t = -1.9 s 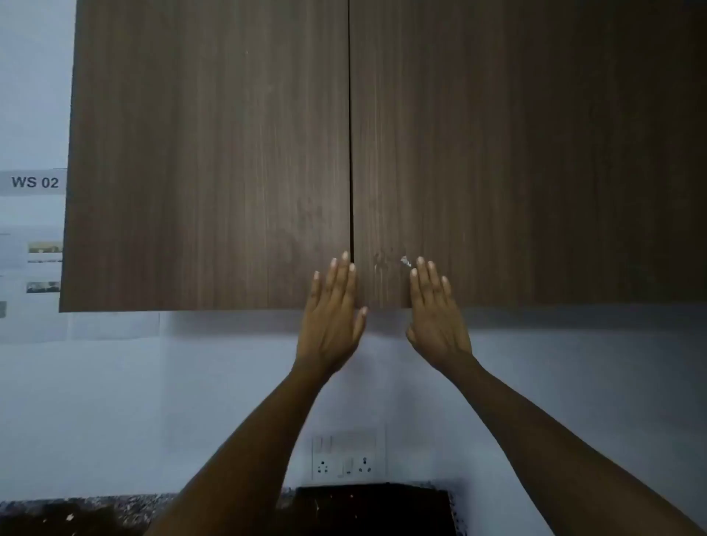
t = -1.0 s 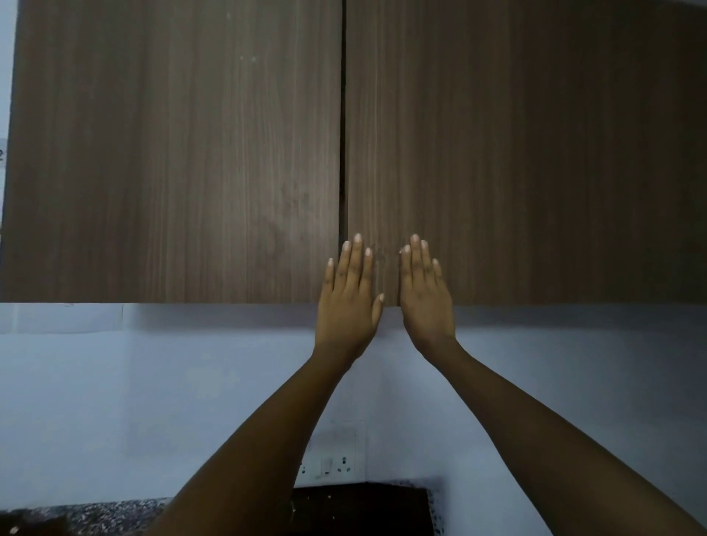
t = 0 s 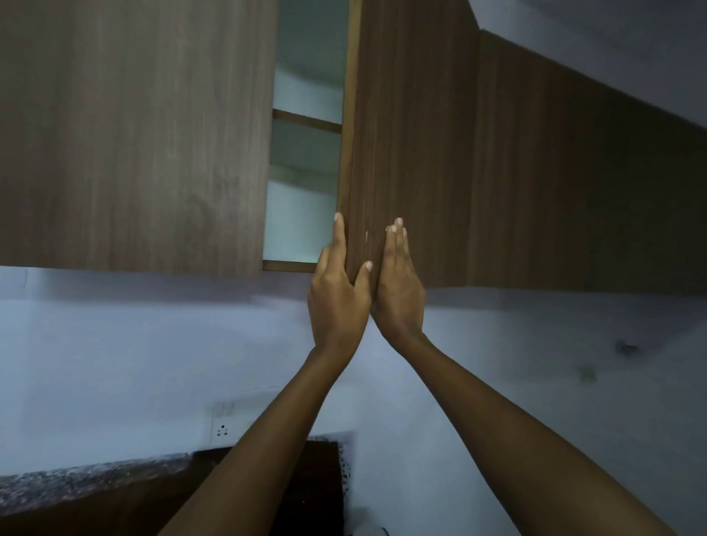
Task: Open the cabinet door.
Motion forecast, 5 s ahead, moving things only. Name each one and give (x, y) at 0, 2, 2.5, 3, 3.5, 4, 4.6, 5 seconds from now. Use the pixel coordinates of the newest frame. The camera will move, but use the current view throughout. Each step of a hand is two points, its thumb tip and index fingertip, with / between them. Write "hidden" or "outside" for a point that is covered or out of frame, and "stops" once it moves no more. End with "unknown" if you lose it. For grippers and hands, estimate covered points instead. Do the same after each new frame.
wooden cabinet door: (411, 138) hidden (528, 143) (549, 156) stops
wooden cabinet door: (133, 133) (133, 133) (133, 133) (133, 133) (133, 133) (133, 133) (131, 108) (139, 103)

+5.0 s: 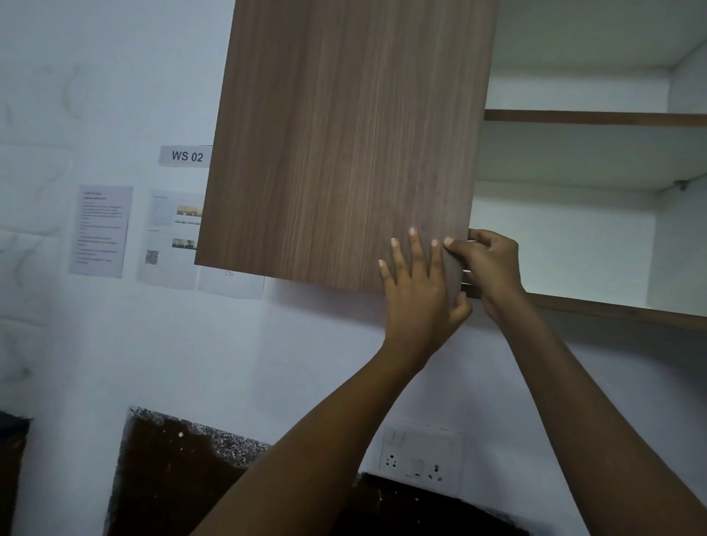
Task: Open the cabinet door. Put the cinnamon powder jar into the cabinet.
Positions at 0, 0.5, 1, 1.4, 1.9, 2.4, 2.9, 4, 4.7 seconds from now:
wooden cabinet door: (348, 138) (330, 105) (256, 54) outside outside outside outside outside hidden
left hand: (459, 296)/(427, 247) (438, 294)/(403, 229) (320, 278)/(299, 184) (2, 192)/(36, 107) outside outside outside outside outside
right hand: (444, 237)/(447, 236) (415, 218)/(430, 219) (299, 153)/(336, 163) outside/(42, 58) outside outside outside outside outside

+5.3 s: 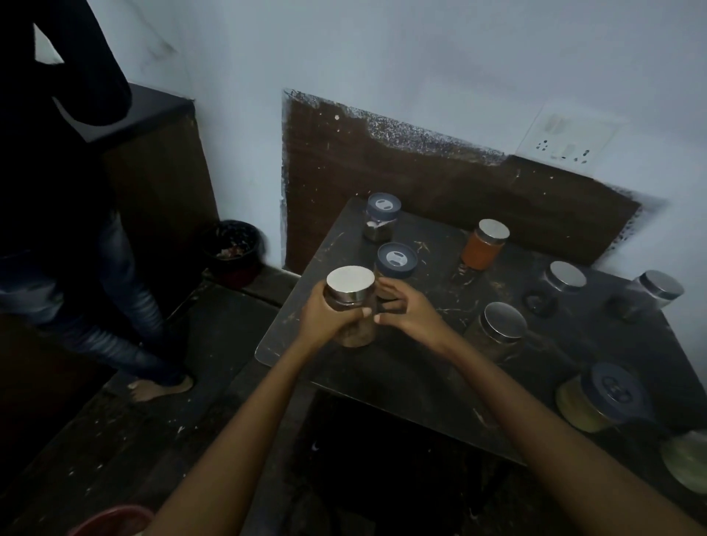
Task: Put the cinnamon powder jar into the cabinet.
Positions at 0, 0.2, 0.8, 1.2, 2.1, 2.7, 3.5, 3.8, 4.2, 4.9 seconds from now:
labeled glass spice jar with silver lid: (351, 306) (373, 311) (406, 337) (416, 334) (414, 341) (419, 333) (474, 264) (552, 191) (654, 71) outside
left hand: (367, 310)/(335, 278) (378, 295)/(360, 279) (412, 308)/(393, 302) (415, 320)/(389, 307) (407, 320)/(406, 317) (395, 302)/(413, 309) (444, 241)/(468, 250) (520, 170)/(525, 185) (597, 58)/(603, 78) outside
right hand: (372, 320)/(377, 279) (397, 332)/(397, 273) (410, 389)/(429, 280) (410, 392)/(428, 277) (420, 395)/(438, 278) (424, 388)/(447, 274) (466, 320)/(494, 213) (529, 249)/(559, 143) (604, 144)/(672, 19) outside

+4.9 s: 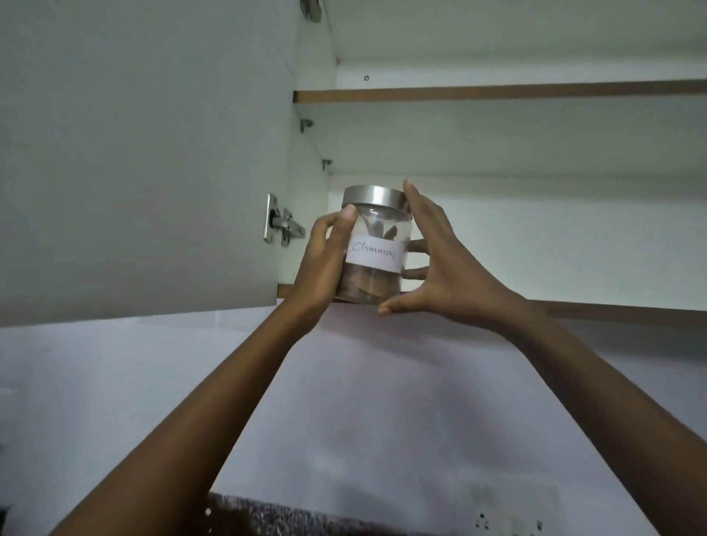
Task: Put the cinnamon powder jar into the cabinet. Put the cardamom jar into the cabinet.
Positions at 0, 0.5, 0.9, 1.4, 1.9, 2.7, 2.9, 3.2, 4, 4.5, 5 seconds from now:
labeled glass spice jar with silver lid: (372, 245) (340, 247) (327, 247) stops
left hand: (351, 205)/(358, 213) (333, 280)/(325, 253) (349, 312)/(309, 254) (351, 325)/(350, 295) outside unknown
right hand: (378, 311)/(403, 179) (341, 281)/(354, 202) (312, 266)/(341, 207) (345, 311)/(343, 297) outside unknown

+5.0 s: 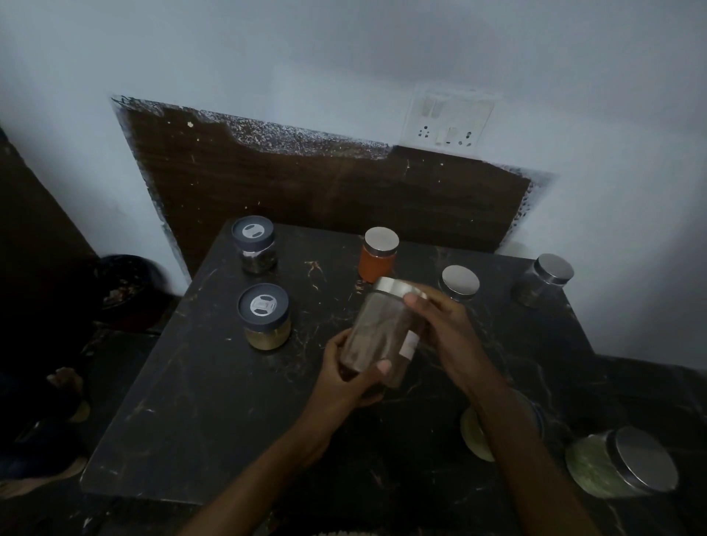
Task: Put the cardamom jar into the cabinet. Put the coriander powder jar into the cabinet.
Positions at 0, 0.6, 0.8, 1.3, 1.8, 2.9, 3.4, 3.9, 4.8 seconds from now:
labeled glass spice jar with silver lid: (383, 333) (372, 313) (369, 290) (346, 19) outside outside outside outside hidden
coriander powder jar with gray lid: (494, 427) (494, 427) (494, 427) hidden hidden hidden hidden hidden (530, 423)
left hand: (391, 358)/(360, 325) (371, 340)/(358, 306) (366, 316)/(365, 290) (332, 63)/(356, 71) outside outside outside (480, 14)/(492, 16) (481, 411)/(486, 382)
right hand: (408, 301)/(396, 284) (396, 282)/(389, 266) (398, 256)/(386, 239) outside unknown

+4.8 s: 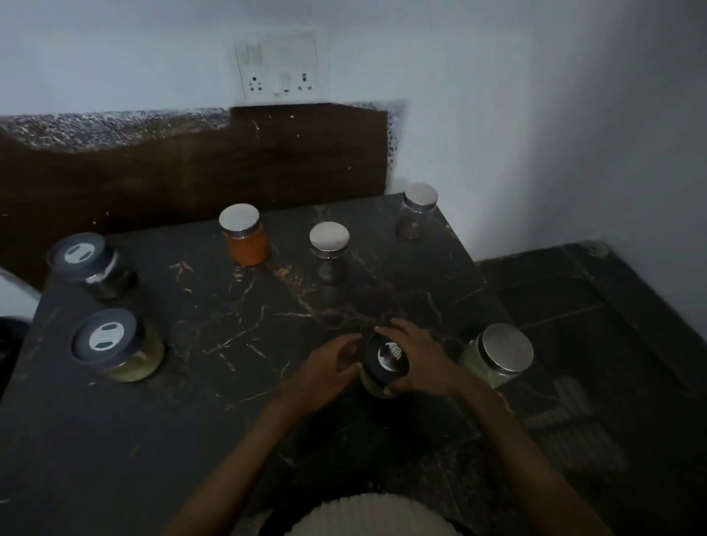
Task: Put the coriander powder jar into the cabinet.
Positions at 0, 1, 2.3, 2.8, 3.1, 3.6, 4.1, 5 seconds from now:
coriander powder jar with gray lid: (384, 364) (327, 293) (294, 291) (288, 299) (284, 295) (274, 300) (271, 284) hidden
left hand: (358, 363)/(361, 332) (320, 321)/(311, 280) (283, 304)/(294, 289) (309, 322)/(285, 282) (279, 318)/(293, 291) (292, 331)/(275, 293) (289, 321)/(275, 275) outside
right hand: (383, 394)/(375, 324) (351, 234)/(344, 249) (336, 255)/(324, 247) (318, 267)/(318, 252) (334, 263)/(321, 256) (308, 265)/(312, 258) (303, 248)/(309, 242) outside

